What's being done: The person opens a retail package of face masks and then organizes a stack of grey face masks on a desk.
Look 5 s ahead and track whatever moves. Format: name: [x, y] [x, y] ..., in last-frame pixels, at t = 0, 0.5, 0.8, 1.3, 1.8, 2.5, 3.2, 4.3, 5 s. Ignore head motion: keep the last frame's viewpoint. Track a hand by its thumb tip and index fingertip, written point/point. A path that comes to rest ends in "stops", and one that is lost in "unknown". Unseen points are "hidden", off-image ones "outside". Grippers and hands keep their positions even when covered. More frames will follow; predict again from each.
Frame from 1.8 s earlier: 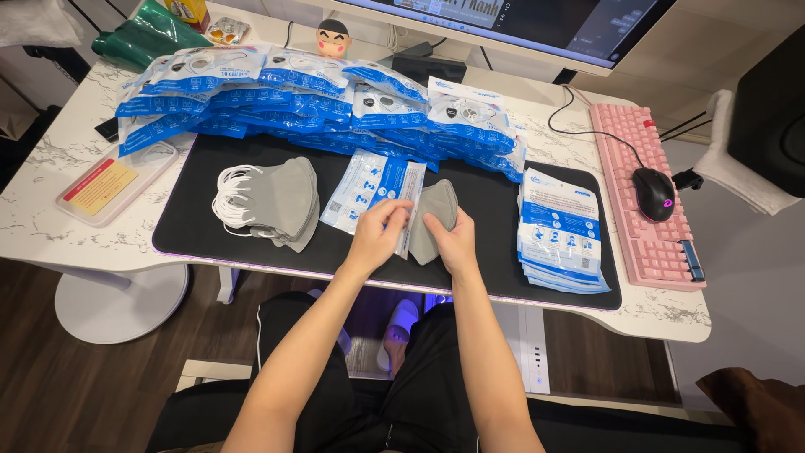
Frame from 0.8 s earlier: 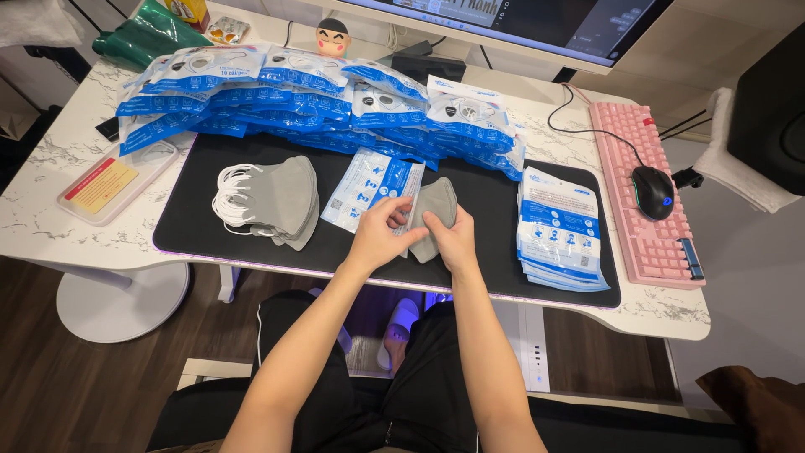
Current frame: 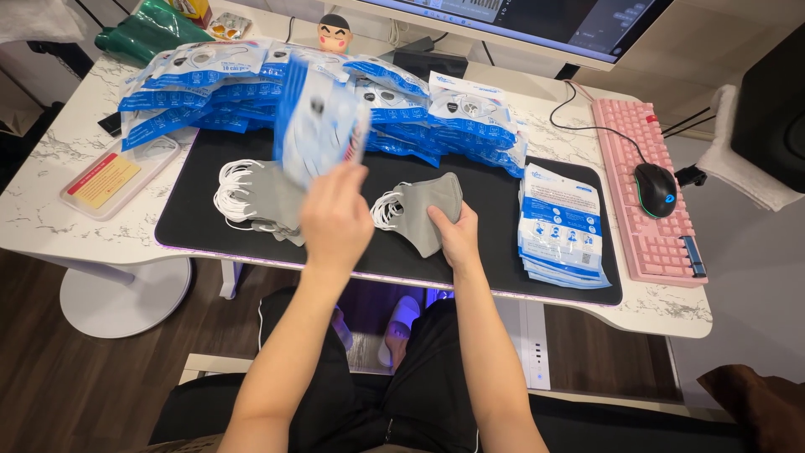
blue and white mask pouch: [322, 123] [369, 202] [367, 200] [364, 195] [366, 195] [394, 188] [411, 194] [414, 214] [412, 240]
bundle of grey face masks: [421, 213] [430, 214] [428, 216] [435, 235] [415, 219] [424, 220] hidden hidden hidden
left hand: [350, 188]/[364, 168] [403, 224]/[404, 205] [399, 217]/[408, 213] [399, 222]/[401, 212] [404, 235]/[415, 201] [404, 229]/[416, 208] [407, 231]/[422, 222] [397, 207]/[398, 207] [393, 199]/[395, 203]
right hand: [426, 205]/[431, 199] [425, 209]/[428, 202] [418, 217]/[424, 208] [440, 240]/[444, 216] [410, 215]/[419, 219] [410, 206]/[425, 214] [396, 210]/[407, 208] [452, 198]/[454, 178] [442, 199]/[439, 202]

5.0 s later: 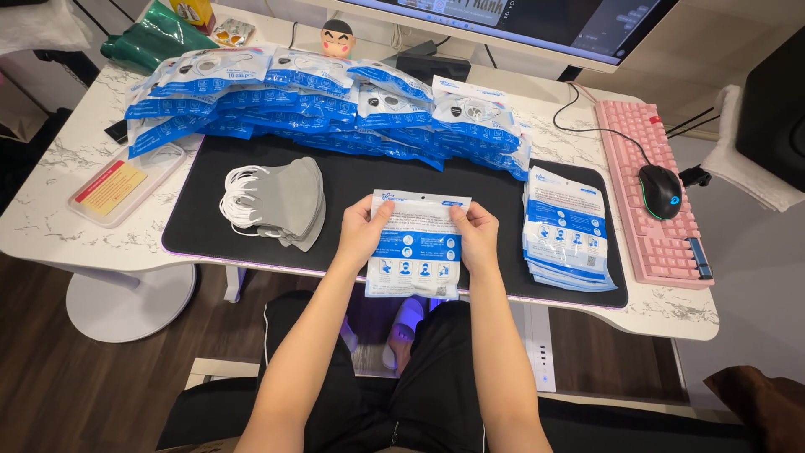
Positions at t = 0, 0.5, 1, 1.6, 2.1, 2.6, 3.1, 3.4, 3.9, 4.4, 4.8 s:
blue and white mask pouch: [416, 244] [415, 246] [415, 252] [415, 257] [411, 262] [409, 267] [409, 267] [408, 230] [449, 191] [469, 62] [449, 105]
left hand: [397, 203]/[399, 207] [395, 205]/[398, 204] [401, 209]/[402, 209] [408, 216]/[407, 217] [408, 219]/[408, 221] [408, 218]/[408, 222] [404, 211]/[400, 222] [370, 189]/[377, 199] [428, 238]/[417, 208] [415, 96]/[428, 77] [450, 132]/[464, 111]
right hand: [446, 203]/[443, 206] [448, 203]/[449, 217] [436, 214]/[443, 224] [436, 225]/[440, 216] [430, 221]/[432, 224] [414, 219]/[416, 223] [410, 217]/[413, 220] [442, 216]/[478, 190] [457, 216]/[472, 204] [454, 218]/[456, 207] [452, 218]/[452, 208]

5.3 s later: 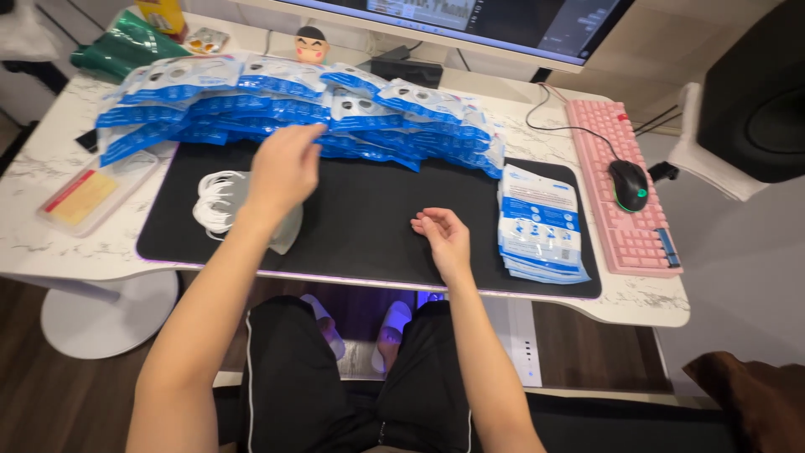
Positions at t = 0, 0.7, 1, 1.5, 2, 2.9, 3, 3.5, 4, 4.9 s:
grey face mask: hidden [272, 201] [270, 198] [267, 193] [391, 223] [404, 229] stops
left hand: [315, 146]/[324, 129] [282, 192]/[259, 172] [280, 190]/[261, 169] [256, 171]/[256, 168] [391, 199]/[394, 188] [381, 196]/[379, 189] [353, 182]/[356, 181] [272, 180]/[272, 165] [272, 182]/[262, 173] [262, 178]/[257, 176]
right hand: [425, 219]/[424, 211] [403, 219]/[401, 207] [404, 218]/[402, 207] [405, 216]/[402, 206] [423, 213]/[407, 212] [405, 215]/[406, 220] [405, 214]/[406, 219] [405, 215]/[408, 220] [408, 213]/[410, 218] [408, 209]/[409, 213]

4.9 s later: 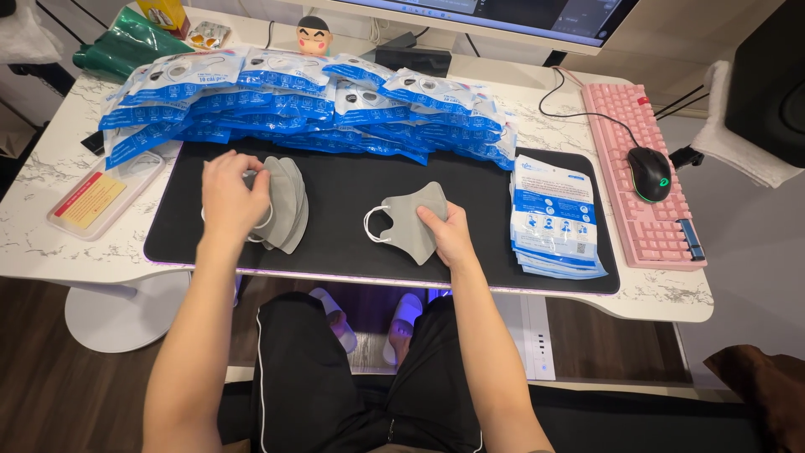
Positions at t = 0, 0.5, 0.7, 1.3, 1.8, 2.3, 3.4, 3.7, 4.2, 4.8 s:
grey face mask: [411, 221] [432, 218] hidden hidden hidden hidden hidden hidden hidden hidden
grey face mask: [272, 196] [405, 229] [414, 227] [418, 225] [414, 224] [415, 223] [417, 224] [416, 223] [425, 225] hidden
grey face mask: hidden [275, 198] [275, 198] [275, 198] [275, 198] [282, 197] [285, 196] [282, 196] [385, 216] [428, 228]
left hand: [265, 176]/[261, 173] [397, 205]/[404, 197] [411, 204]/[417, 196] [416, 198]/[414, 185] [277, 170]/[273, 162] [281, 180]/[271, 165] [276, 181]/[267, 171] [273, 183]/[264, 178] [382, 190]/[377, 174] [424, 201]/[421, 189]
right hand: [415, 205]/[416, 209] [437, 187]/[426, 195] [421, 200]/[417, 203] [414, 205]/[416, 206] [414, 205]/[416, 208] [414, 206]/[416, 207] [415, 205]/[417, 207] [415, 206]/[417, 207] [418, 205]/[420, 208] [428, 202]/[424, 210]

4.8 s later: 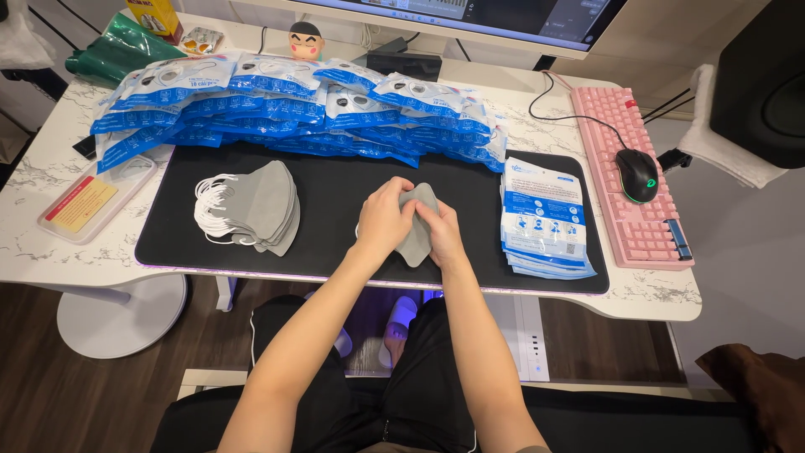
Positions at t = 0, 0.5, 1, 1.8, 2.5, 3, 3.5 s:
grey face mask: [414, 226] [411, 225] [404, 222] [402, 221] [403, 219] [404, 220] [426, 215]
grey face mask: [259, 200] [259, 200] [259, 200] [270, 196] [272, 194] [327, 192] [406, 225]
left hand: [413, 201]/[410, 189] [409, 201]/[396, 181] [264, 166]/[262, 157] [266, 178]/[261, 171] [266, 178]/[260, 172] [333, 172]/[339, 154] [412, 201]/[416, 189]

